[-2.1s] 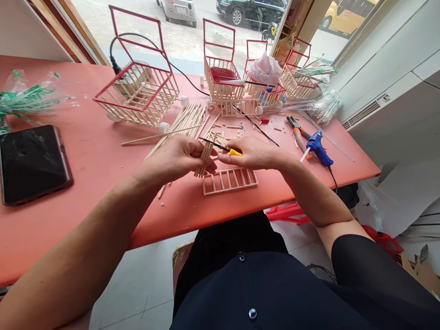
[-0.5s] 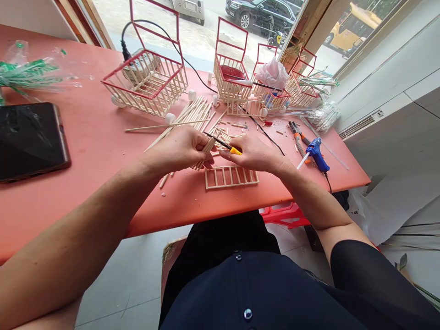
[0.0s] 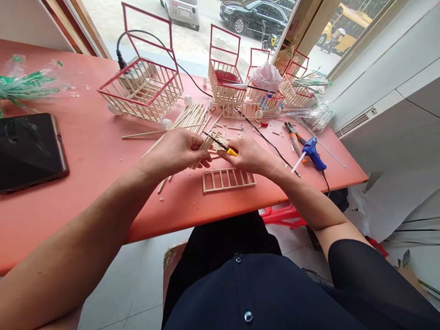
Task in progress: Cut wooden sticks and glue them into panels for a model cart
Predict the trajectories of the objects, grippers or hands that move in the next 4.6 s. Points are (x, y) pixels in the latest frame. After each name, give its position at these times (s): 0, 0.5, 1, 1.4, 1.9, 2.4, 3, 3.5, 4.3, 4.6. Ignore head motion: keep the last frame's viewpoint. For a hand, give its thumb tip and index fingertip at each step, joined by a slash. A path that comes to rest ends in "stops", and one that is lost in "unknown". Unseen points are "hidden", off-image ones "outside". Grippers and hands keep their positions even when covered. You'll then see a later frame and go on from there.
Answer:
yellow-handled cutting pliers: (225, 148) (230, 137) (233, 140) (233, 140) (235, 139) (233, 141) (230, 140) stops
bunch of wooden sticks: (203, 148) (189, 131) (197, 133) (196, 133) (201, 137) (203, 139) (199, 135) (201, 133) (195, 131) (192, 129)
left hand: (213, 157)/(208, 163) (220, 136)/(207, 143) (229, 142)/(211, 151) (230, 143)/(215, 149) (218, 138)/(213, 150) (217, 139)/(213, 150) (213, 134)/(212, 145) (211, 132)/(210, 142) (214, 128)/(211, 142) (228, 127)/(212, 140)
right hand: (216, 153)/(231, 159) (209, 135)/(233, 148) (215, 142)/(231, 148) (217, 145)/(224, 150) (218, 142)/(233, 150) (220, 141)/(236, 148) (220, 153)/(219, 139) (224, 144)/(224, 143) (216, 149)/(221, 153) (218, 149)/(223, 149)

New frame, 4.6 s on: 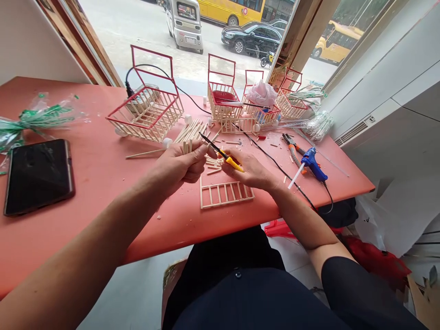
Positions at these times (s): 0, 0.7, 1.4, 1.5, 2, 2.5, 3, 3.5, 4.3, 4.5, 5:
left hand: (221, 146)/(208, 158) (220, 146)/(211, 158) (216, 148)/(212, 161) (215, 149)/(212, 161) (217, 149)/(208, 161) (213, 151)/(209, 161) (217, 151)/(206, 166) (214, 150)/(204, 164) (223, 149)/(217, 159) (220, 150)/(218, 160) (217, 150)/(217, 161)
right hand: (214, 166)/(220, 164) (215, 167)/(220, 164) (218, 167)/(229, 167) (218, 166)/(233, 167) (219, 164)/(229, 166) (217, 162)/(220, 161) (221, 164)/(232, 165) (219, 164)/(231, 165) (218, 167)/(229, 169) (217, 166)/(225, 167) (218, 167)/(231, 167)

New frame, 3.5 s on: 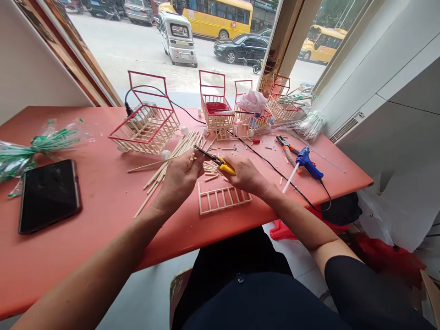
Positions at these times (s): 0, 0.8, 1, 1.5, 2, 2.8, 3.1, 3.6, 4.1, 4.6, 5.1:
bunch of wooden sticks: (190, 161) (186, 161) (185, 160) (183, 161) (184, 158) (184, 161) (183, 160) (181, 159) (180, 160) (182, 158) (179, 158)
left hand: (208, 157)/(199, 171) (214, 155)/(211, 166) (212, 157)/(212, 166) (208, 157)/(211, 167) (213, 154)/(202, 165) (215, 155)/(211, 167) (208, 156)/(209, 167) (209, 156)/(208, 169) (207, 159)/(208, 171) (212, 153)/(203, 164) (209, 153)/(204, 165)
right hand: (215, 169)/(227, 170) (213, 173)/(224, 174) (212, 172)/(221, 172) (212, 173)/(226, 172) (214, 170)/(228, 170) (210, 175)/(219, 175) (211, 175)/(219, 174) (208, 176)/(218, 176) (209, 178)/(228, 174) (207, 171)/(223, 170) (208, 173)/(212, 172)

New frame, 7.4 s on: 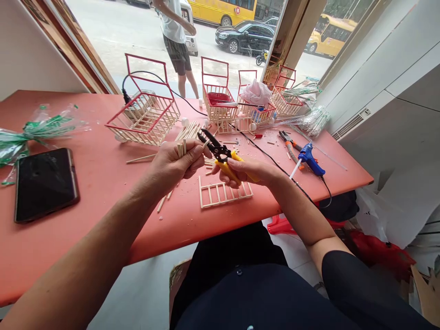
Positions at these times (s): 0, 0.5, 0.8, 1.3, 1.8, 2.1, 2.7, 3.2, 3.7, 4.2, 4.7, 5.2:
yellow-handled cutting pliers: (220, 153) (234, 142) (231, 144) (226, 151) (225, 153) (223, 156) (232, 145) (235, 142) (235, 142) (241, 134) (277, 111) (356, 113)
bunch of wooden sticks: (182, 149) (184, 150) (187, 147) (183, 149) (181, 149) (181, 151) (169, 146) (186, 165) (182, 168) (171, 147) (188, 175) (182, 177)
left hand: (215, 146)/(205, 161) (205, 147)/(203, 153) (215, 144)/(208, 156) (213, 144)/(207, 156) (216, 152)/(207, 152) (215, 153)/(199, 158) (197, 149)/(188, 148) (187, 149)/(194, 145) (181, 140)/(190, 143) (175, 127)/(180, 140) (193, 181)/(180, 183) (181, 188)/(172, 187)
right hand: (222, 160)/(215, 175) (221, 148)/(230, 156) (222, 156)/(232, 153) (220, 162)/(226, 156) (217, 164)/(227, 163) (216, 167)/(225, 164) (220, 155)/(227, 153) (223, 151)/(228, 147) (222, 151)/(226, 146) (229, 142)/(228, 140) (265, 115)/(245, 106) (331, 126)/(311, 113)

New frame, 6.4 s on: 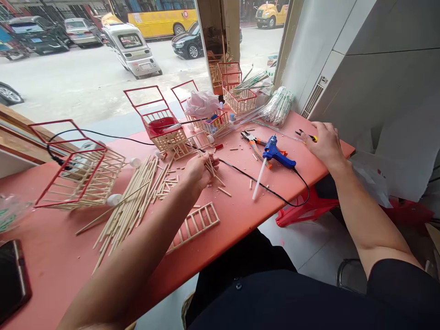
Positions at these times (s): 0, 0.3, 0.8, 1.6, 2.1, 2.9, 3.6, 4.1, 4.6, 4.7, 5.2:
short wooden stick: hidden hidden hidden (195, 164) (159, 154) (160, 156) (157, 153) (156, 152) (168, 160) (173, 163) (185, 164)
left hand: (211, 156)/(210, 153) (210, 154)/(208, 152) (215, 146)/(213, 146) (190, 149)/(192, 143) (146, 136)/(145, 129) (148, 136)/(148, 131) (144, 132)/(144, 125) (145, 129)/(142, 124) (160, 129)/(159, 131) (169, 131)/(168, 134) (181, 150)/(192, 152)
right hand: (300, 135)/(306, 124) (236, 129)/(232, 118) (212, 147)/(209, 142) (217, 168)/(214, 166) (200, 168)/(210, 160) (222, 179)/(215, 175) (195, 182)/(193, 181) (200, 179)/(200, 183) (159, 173)/(182, 172) (155, 178)/(182, 172) (171, 177)/(197, 173)

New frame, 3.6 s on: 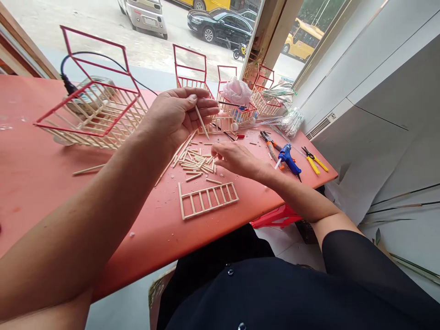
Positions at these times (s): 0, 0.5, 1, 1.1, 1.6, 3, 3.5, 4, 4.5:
blue hot glue gun: (288, 159) (288, 159) (288, 159) (288, 159) (288, 159) (284, 155) (294, 154) (312, 142) (279, 154)
short wooden stick: (201, 122) (200, 121) (211, 132) (217, 137) (234, 141) (221, 162) (219, 160) (224, 161) (227, 159)
left hand: (197, 97)/(207, 93) (200, 95)/(204, 90) (218, 102)/(220, 104) (226, 108)/(227, 110) (247, 128)/(236, 134) (233, 161)/(216, 158) (230, 156)/(216, 157) (234, 163)/(227, 165) (227, 166)/(225, 166)
right hand: (216, 162)/(212, 161) (219, 160)/(218, 165) (218, 141)/(219, 148) (217, 143)/(221, 148) (223, 148)/(229, 153) (284, 164)/(285, 156) (293, 159)/(292, 154) (302, 146)/(296, 150) (279, 162)/(269, 170)

